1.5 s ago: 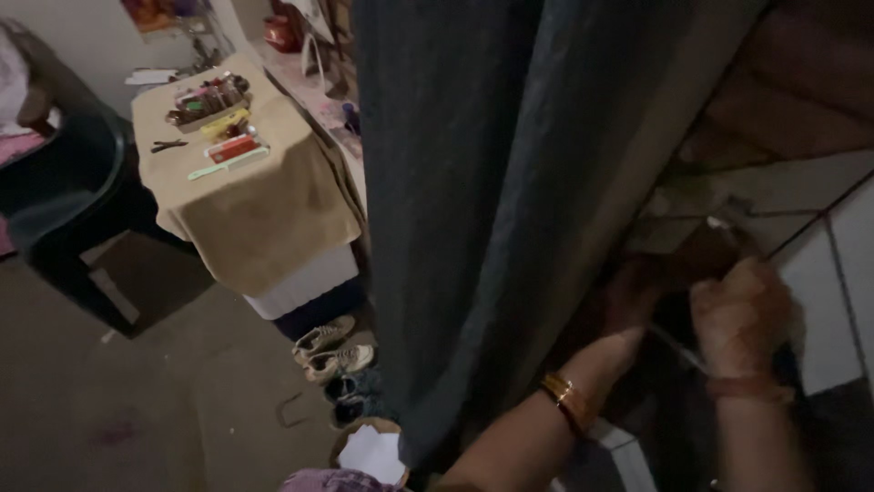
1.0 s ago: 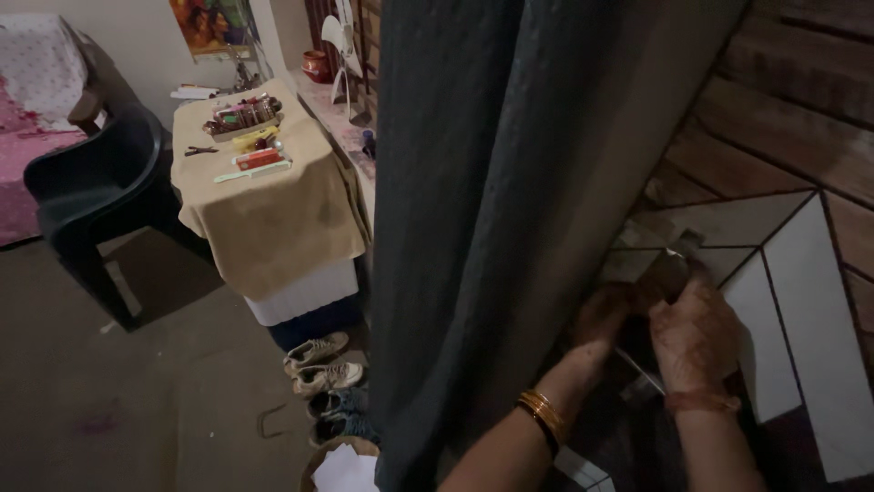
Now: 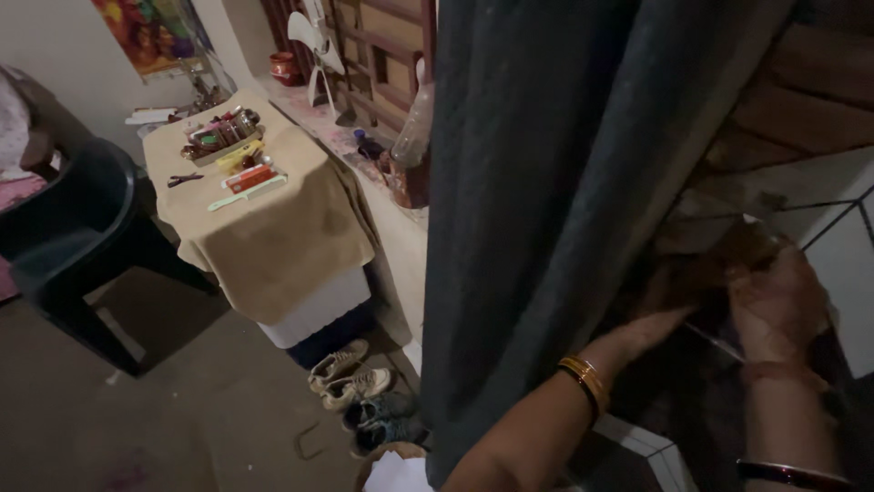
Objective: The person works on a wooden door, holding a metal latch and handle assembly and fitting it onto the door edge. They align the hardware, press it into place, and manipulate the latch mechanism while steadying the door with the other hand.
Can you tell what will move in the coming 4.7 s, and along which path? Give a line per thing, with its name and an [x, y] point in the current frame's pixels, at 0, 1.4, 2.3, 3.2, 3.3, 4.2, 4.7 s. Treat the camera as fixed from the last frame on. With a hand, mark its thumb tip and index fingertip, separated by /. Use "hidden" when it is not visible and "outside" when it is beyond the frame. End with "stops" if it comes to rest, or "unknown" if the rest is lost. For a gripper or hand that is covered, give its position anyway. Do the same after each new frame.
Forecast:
patterned wooden door: [792, 225] [807, 367] outside hidden hidden hidden hidden
metal sliding latch bolt: [713, 342] outside stops
left hand: [710, 319]/[690, 289] [655, 395]/[643, 373] outside unknown
right hand: [748, 270]/[764, 268] [688, 370]/[724, 372] outside unknown

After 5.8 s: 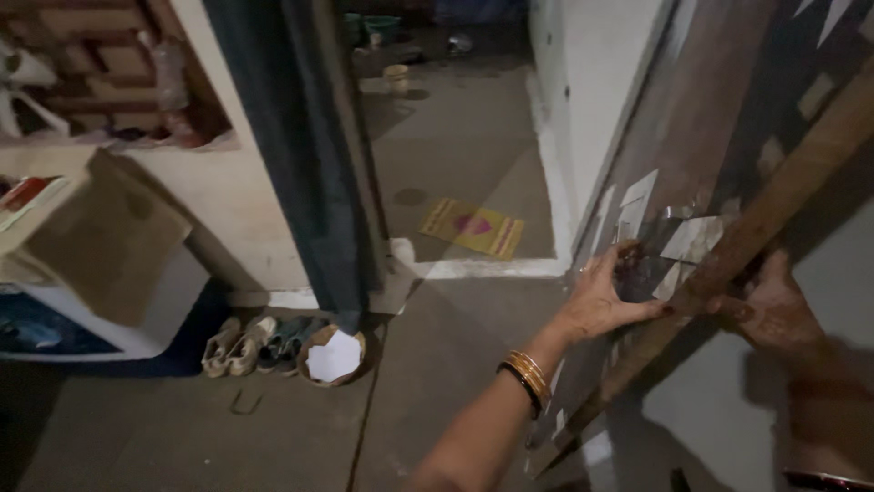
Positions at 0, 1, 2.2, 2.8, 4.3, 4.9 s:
patterned wooden door: [696, 205] [512, 164] [406, 104] [404, 101] [418, 77] [416, 68]
metal sliding latch bolt: [504, 231] [504, 231] [504, 231] [504, 231] [403, 150] [398, 157]
left hand: [662, 312]/[633, 240] [437, 229]/[438, 222] [372, 162]/[360, 155] [397, 182]/[384, 181] [403, 166]/[406, 166] [402, 167]/[398, 169]
right hand: [724, 295]/[740, 233] [525, 194]/[516, 163] [367, 130]/[374, 108] [358, 109]/[362, 91] [383, 101]/[377, 79] [384, 98]/[377, 79]

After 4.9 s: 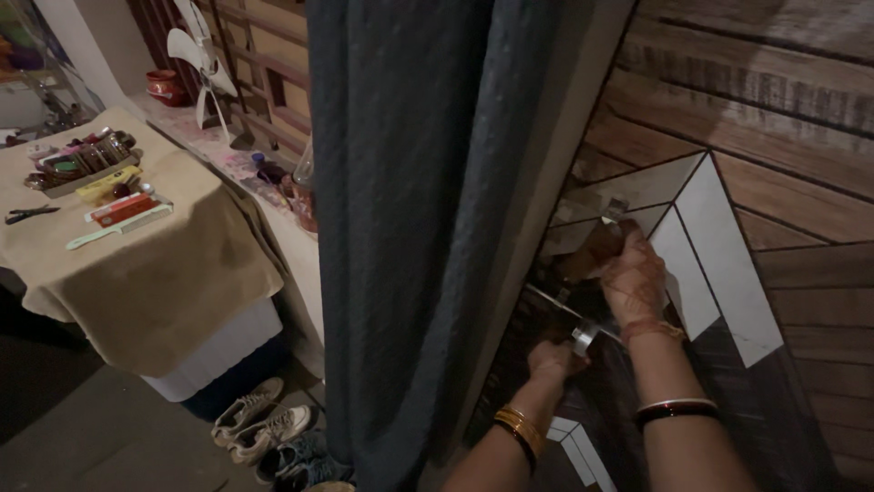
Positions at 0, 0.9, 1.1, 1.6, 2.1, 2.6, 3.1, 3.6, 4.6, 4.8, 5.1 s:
patterned wooden door: [696, 246] [685, 232] [659, 226] [650, 221] [652, 241] [637, 255] [587, 302] [641, 374] outside outside hidden
metal sliding latch bolt: [584, 328] [571, 317] [573, 315] [591, 345] stops
left hand: [581, 338]/[574, 333] [571, 338]/[563, 321] [567, 335]/[560, 343] [623, 364]/[580, 366] [624, 368]/[585, 352] [536, 333]/[516, 318] [509, 352]/[474, 312] [511, 400]/[492, 356] outside outside unknown
right hand: [614, 258]/[619, 229] [612, 261]/[624, 247] [610, 261]/[627, 239] [610, 271]/[636, 246] [611, 272]/[623, 242] [581, 274]/[604, 252] [556, 322]/[578, 307] [610, 425]/[615, 384] outside outside unknown

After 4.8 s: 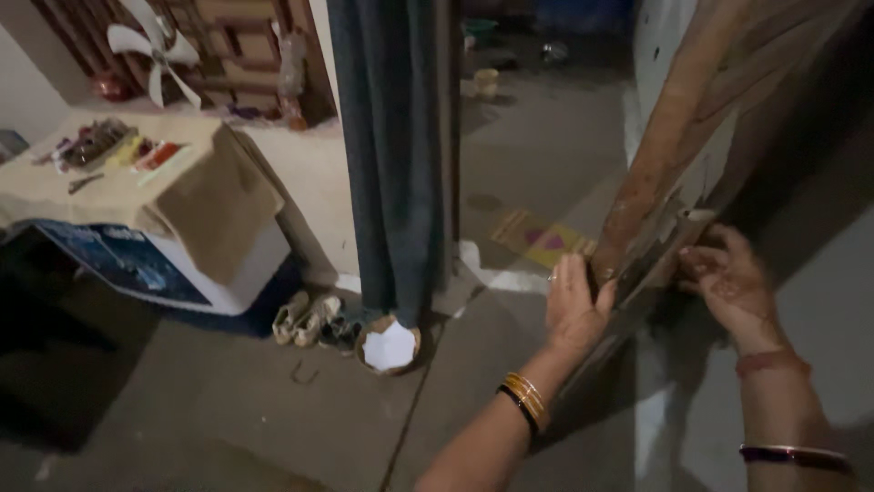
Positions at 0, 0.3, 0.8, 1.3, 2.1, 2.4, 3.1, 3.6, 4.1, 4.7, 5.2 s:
patterned wooden door: [683, 184] [746, 221] outside outside outside outside outside [712, 201] [606, 182] [527, 122] [505, 96]
left hand: [613, 285]/[578, 255] [684, 337]/[645, 302] [847, 427]/[785, 305] outside outside outside [825, 409]/[799, 311] [639, 276]/[646, 234] [499, 216]/[483, 213] [496, 181]/[493, 176] [471, 143]/[471, 142]
right hand: [717, 266]/[709, 225] [749, 293]/[816, 257] outside outside outside outside outside [730, 265]/[731, 248] [608, 182]/[607, 181] [521, 146]/[518, 139] [477, 131]/[493, 128]

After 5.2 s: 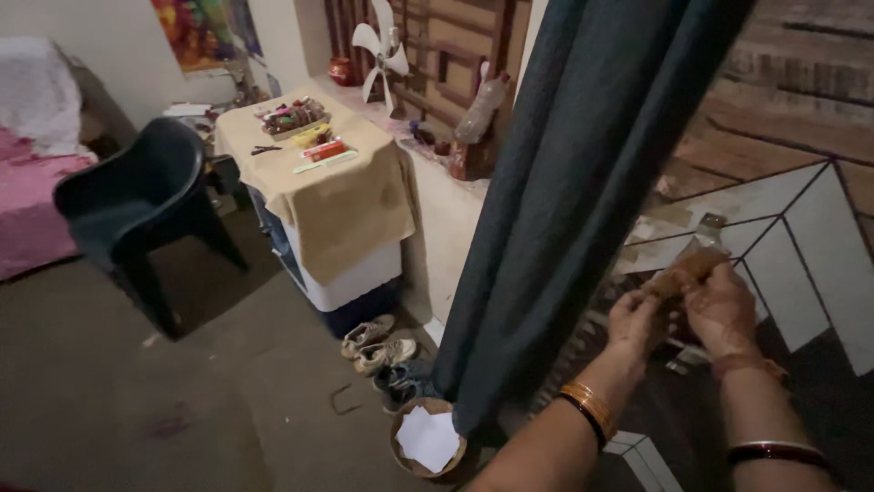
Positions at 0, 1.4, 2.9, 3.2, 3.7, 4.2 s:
patterned wooden door: [751, 253] [772, 205] [786, 209] [789, 205] [757, 198] [732, 209]
metal sliding latch bolt: [687, 350] [694, 262] [699, 264] [697, 265] [695, 267] [678, 280]
left hand: [659, 289]/[660, 286] [675, 241]/[680, 244] [683, 237]/[678, 238] [682, 236]/[683, 234] [670, 238]/[669, 245] [656, 252]/[637, 270]
right hand: [677, 274]/[705, 280] [695, 227]/[711, 231] [708, 241]/[717, 242] [708, 238]/[717, 236] [709, 237]/[723, 231] [691, 226]/[719, 227]

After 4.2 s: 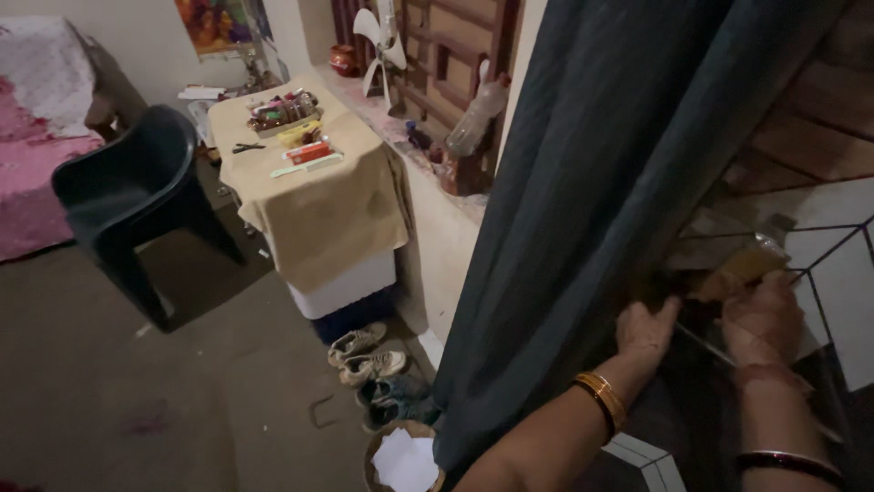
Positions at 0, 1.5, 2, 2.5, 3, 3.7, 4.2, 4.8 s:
patterned wooden door: [785, 260] outside outside hidden hidden hidden hidden hidden
metal sliding latch bolt: [703, 343] outside stops
left hand: [679, 301]/[656, 316] outside/[598, 476] outside unknown
right hand: [728, 277]/[765, 280] outside outside unknown

